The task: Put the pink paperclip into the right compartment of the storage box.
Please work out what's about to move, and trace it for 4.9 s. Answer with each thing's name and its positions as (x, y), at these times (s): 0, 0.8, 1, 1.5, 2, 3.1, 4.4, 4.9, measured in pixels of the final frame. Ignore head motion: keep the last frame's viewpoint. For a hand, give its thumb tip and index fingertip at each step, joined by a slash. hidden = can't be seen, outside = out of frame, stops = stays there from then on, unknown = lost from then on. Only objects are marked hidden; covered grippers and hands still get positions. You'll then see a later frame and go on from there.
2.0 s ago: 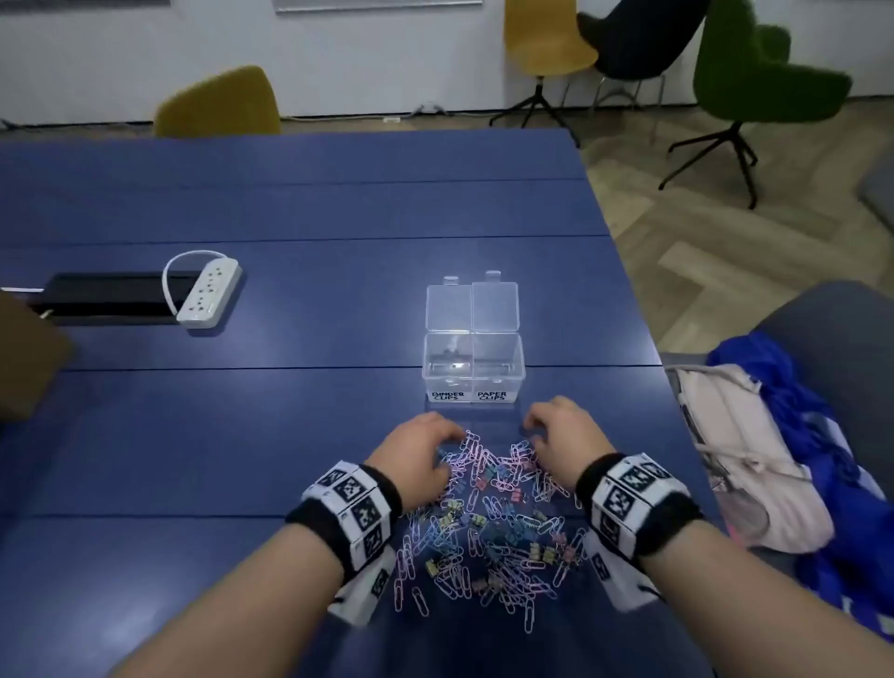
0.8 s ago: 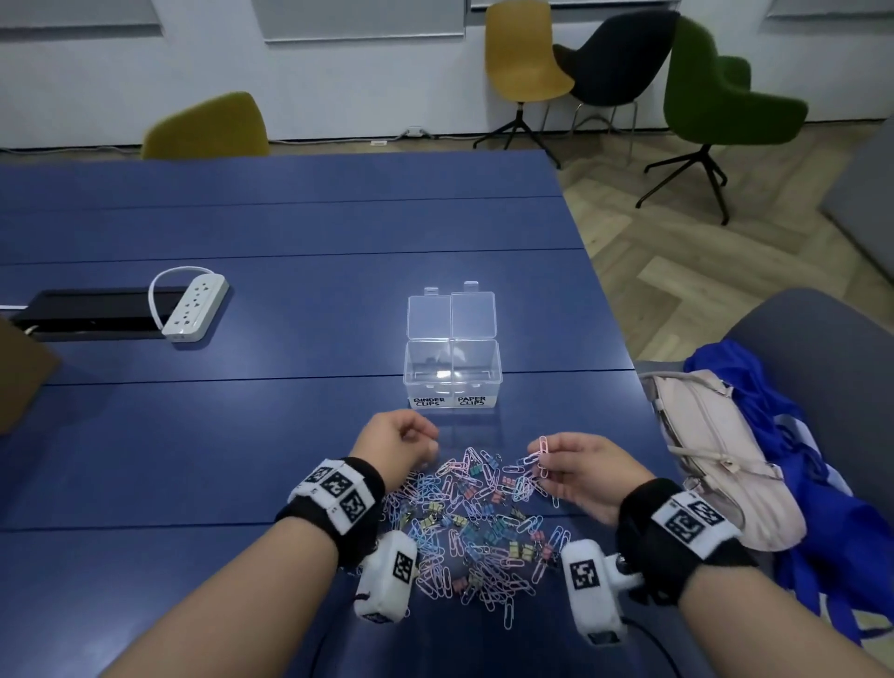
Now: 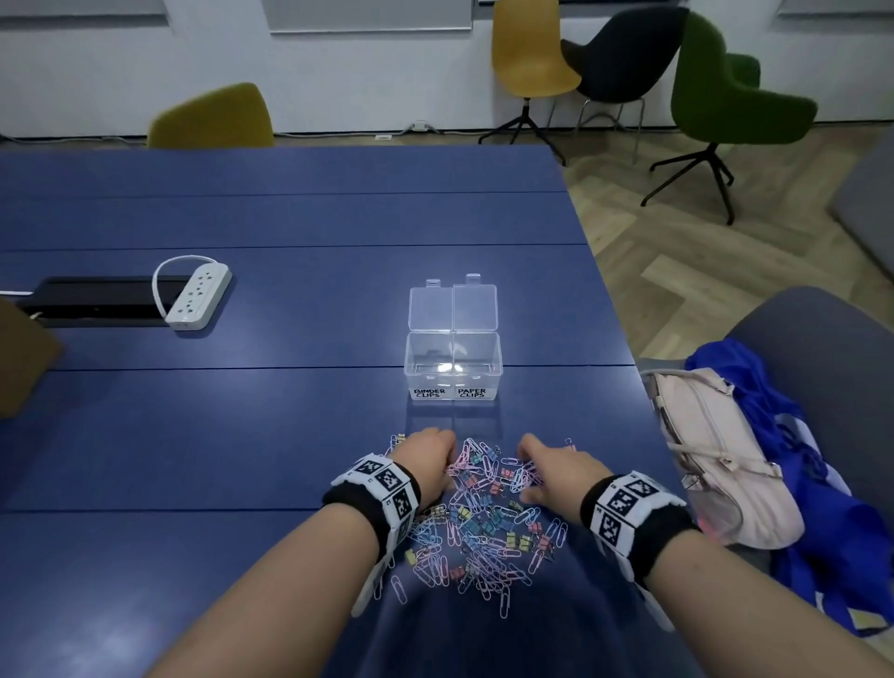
bunch of pink and blue paperclips: hidden (391, 473) (374, 482) hidden hidden (389, 484) hidden hidden
left hand: (451, 479)/(452, 457) (396, 453)/(400, 460) (379, 440)/(381, 464) (414, 478)/(424, 440) (431, 457)/(426, 459) (385, 461)/(402, 465) (457, 535)/(443, 532) (411, 460)/(412, 483)
right hand: (520, 490)/(526, 460) (547, 462)/(558, 479) (550, 485)/(561, 492) (544, 466)/(531, 480) (549, 476)/(558, 489) (568, 470)/(569, 491) (507, 549)/(497, 527) (495, 509)/(502, 528)

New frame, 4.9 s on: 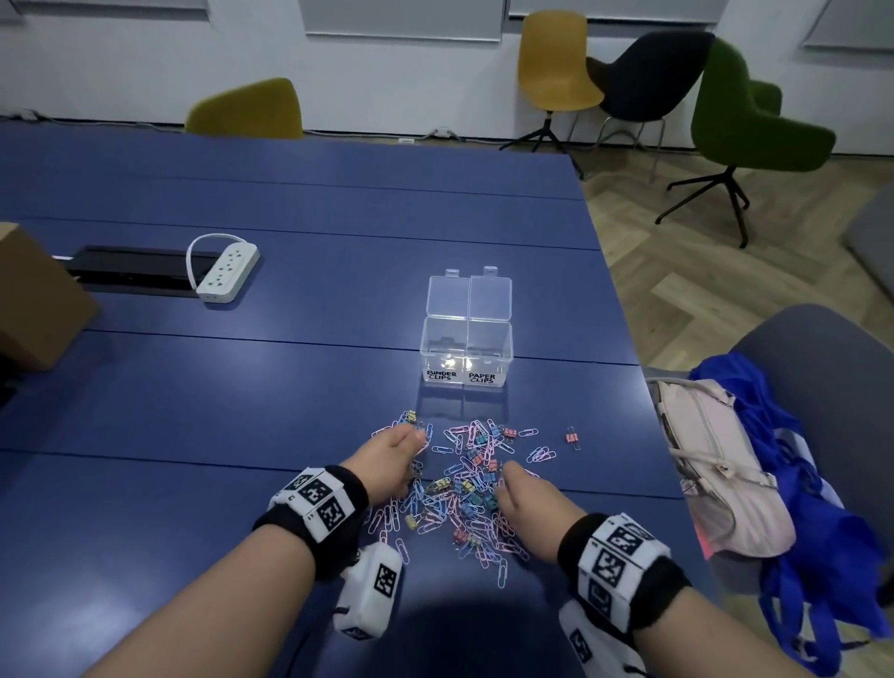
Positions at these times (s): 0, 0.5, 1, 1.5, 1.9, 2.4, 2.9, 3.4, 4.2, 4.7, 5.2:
bunch of pink and blue paperclips: hidden (457, 366) (488, 347) hidden hidden hidden hidden hidden hidden hidden hidden
bunch of pink and blue paperclips: hidden (529, 434) (512, 311) hidden hidden hidden hidden hidden hidden hidden hidden
bunch of mostly pink paperclips: hidden hidden hidden hidden hidden hidden (450, 425) (372, 423) hidden hidden (365, 433)
left hand: (422, 432)/(421, 453) (457, 318)/(478, 349) (447, 270)/(489, 296) (402, 344)/(412, 358) (461, 438)/(496, 411) (462, 441)/(468, 433) (454, 427)/(452, 430) (385, 406)/(379, 416) (399, 455)/(387, 436) (393, 425)/(373, 441) (368, 418)/(373, 412)
right hand: (498, 483)/(504, 500) (519, 419)/(517, 414) (508, 298)/(509, 292) (517, 296)/(516, 297) (552, 446)/(530, 424) (548, 448)/(532, 443) (546, 467)/(527, 454) (519, 420)/(521, 426) (428, 443)/(413, 424) (456, 423)/(458, 431) (462, 429)/(463, 429)

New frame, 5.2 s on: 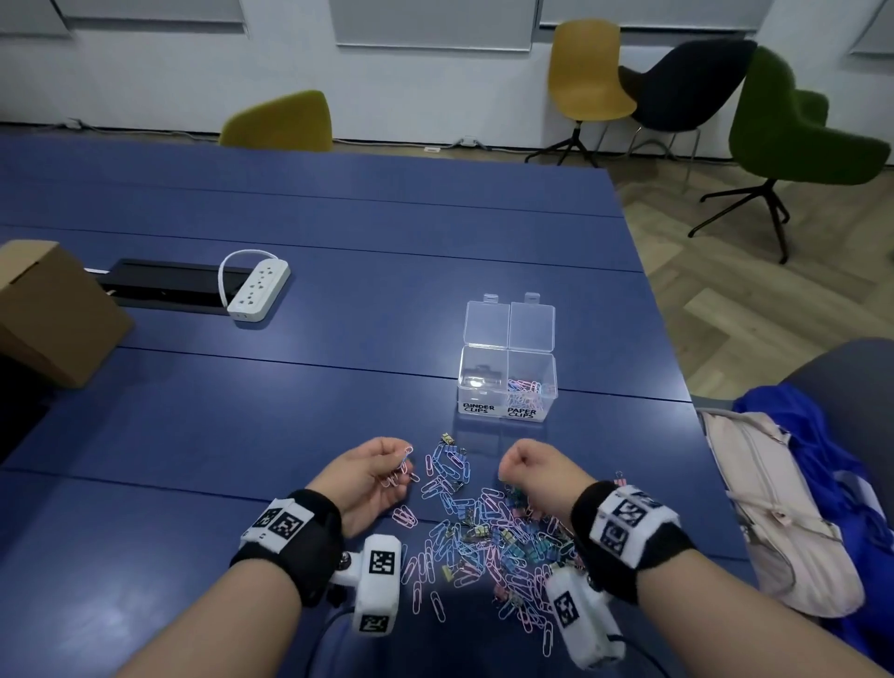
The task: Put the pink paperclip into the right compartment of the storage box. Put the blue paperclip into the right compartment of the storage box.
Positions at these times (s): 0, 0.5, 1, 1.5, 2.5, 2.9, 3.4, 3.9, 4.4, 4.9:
bunch of mostly pink paperclips: (400, 472) hidden hidden hidden (420, 499) (501, 370) hidden hidden hidden hidden
small bunch of pink paperclips: hidden hidden hidden hidden (536, 498) (558, 384) hidden hidden hidden hidden
left hand: (403, 456)/(409, 450) (388, 464)/(389, 484) (380, 482)/(397, 487) (413, 518)/(405, 503) (431, 468)/(452, 484) (479, 317)/(523, 351) (501, 300)/(523, 322) (401, 487)/(420, 454) (430, 486)/(443, 461) (431, 481)/(439, 478)
right hand: (503, 472)/(505, 474) (484, 512)/(478, 487) (524, 482)/(509, 493) (518, 549)/(502, 553) (531, 515)/(545, 515) (560, 398)/(568, 395) (547, 355)/(536, 351) (507, 460)/(507, 451) (498, 486)/(481, 482) (470, 510)/(454, 488)

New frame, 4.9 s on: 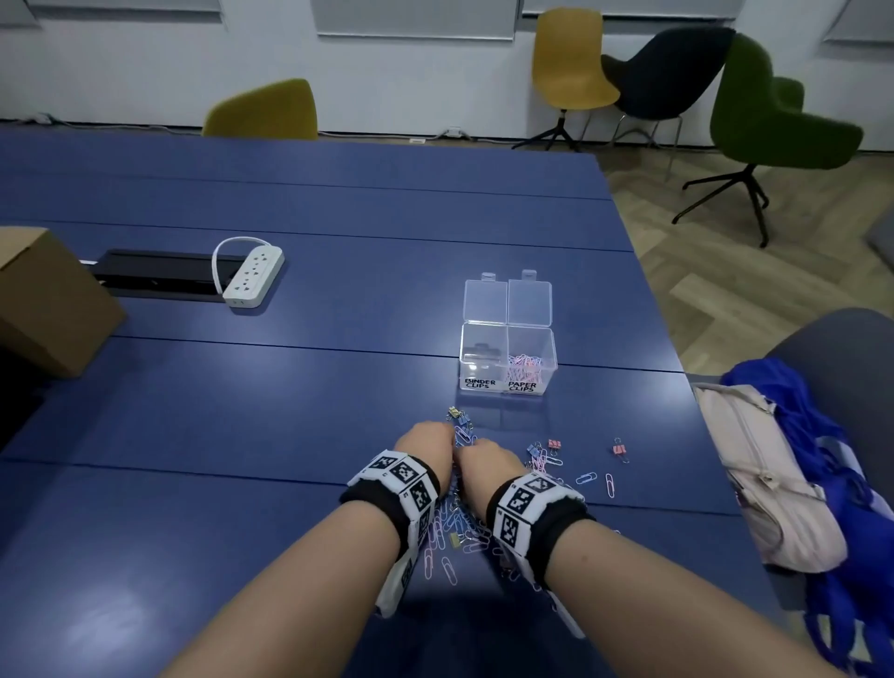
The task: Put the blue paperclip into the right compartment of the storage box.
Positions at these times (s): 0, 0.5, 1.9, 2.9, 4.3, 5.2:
small bunch of pink and blue paperclips: hidden hidden (517, 461) hidden (607, 499) hidden
left hand: (436, 455)/(444, 452) (426, 464)/(428, 457) (426, 506)/(411, 492) (436, 479)/(401, 492) (475, 463)/(485, 452) (520, 507)/(524, 532)
right hand: (476, 480)/(459, 461) (520, 462)/(498, 465) (514, 473)/(499, 473) (474, 509)/(497, 496) (582, 462)/(601, 478) (569, 495)/(570, 495)

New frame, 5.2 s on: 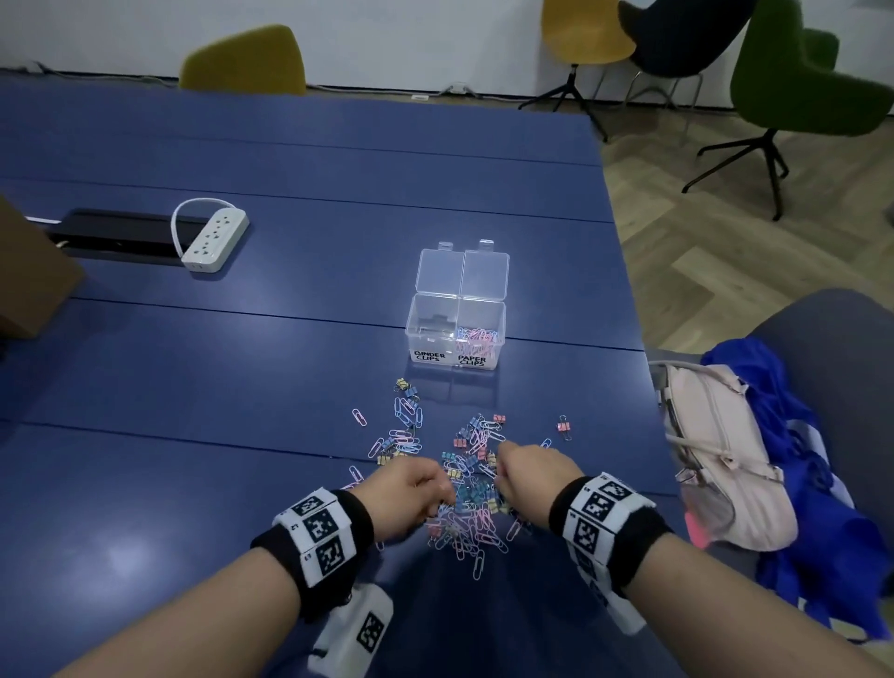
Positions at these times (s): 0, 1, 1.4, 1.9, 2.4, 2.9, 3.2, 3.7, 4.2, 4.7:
bunch of blue and pink paperclips: hidden hidden hidden hidden (423, 491) (451, 521) (466, 537) (455, 446) hidden hidden
small bunch of pink and blue paperclips: hidden hidden hidden (563, 482) (546, 486) (529, 489) (518, 491) (522, 442) hidden hidden
left hand: (450, 479)/(449, 503) (499, 547)/(479, 499) (494, 524)/(478, 509) (481, 502)/(479, 506) (425, 488)/(439, 481) (453, 556)/(472, 514) (467, 532)/(467, 520) (454, 439)/(447, 455) (456, 309)/(458, 306) (488, 285)/(488, 293)
right hand: (505, 469)/(508, 469) (523, 539)/(517, 526) (520, 514)/(523, 506) (568, 491)/(564, 478) (487, 538)/(515, 522) (499, 513)/(500, 511) (518, 489)/(540, 511) (523, 446)/(535, 459) (478, 300)/(475, 308) (530, 293)/(524, 294)

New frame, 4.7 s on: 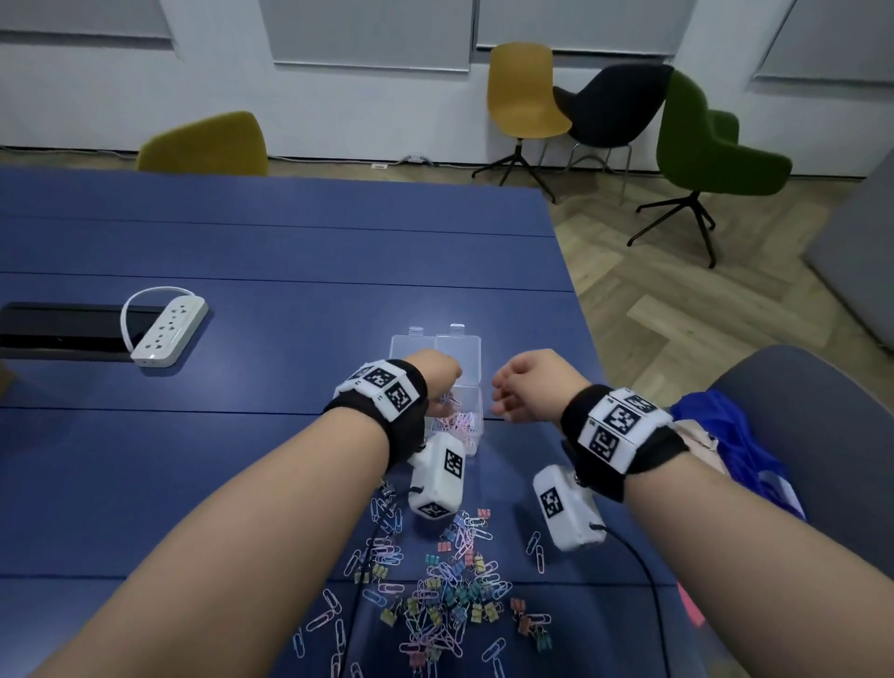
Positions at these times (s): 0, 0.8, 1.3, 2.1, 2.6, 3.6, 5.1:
left hand: (462, 375)/(463, 383) (370, 548)/(383, 520) (388, 548)/(394, 528) (373, 560)/(394, 541) (396, 514)/(406, 506) (461, 537)/(458, 537) (365, 549)/(367, 586)
right hand: (505, 382)/(500, 387) (540, 542)/(517, 519) (504, 553)/(521, 539) (523, 553)/(509, 549) (516, 539)/(512, 529) (495, 535)/(491, 531) (512, 575)/(508, 578)

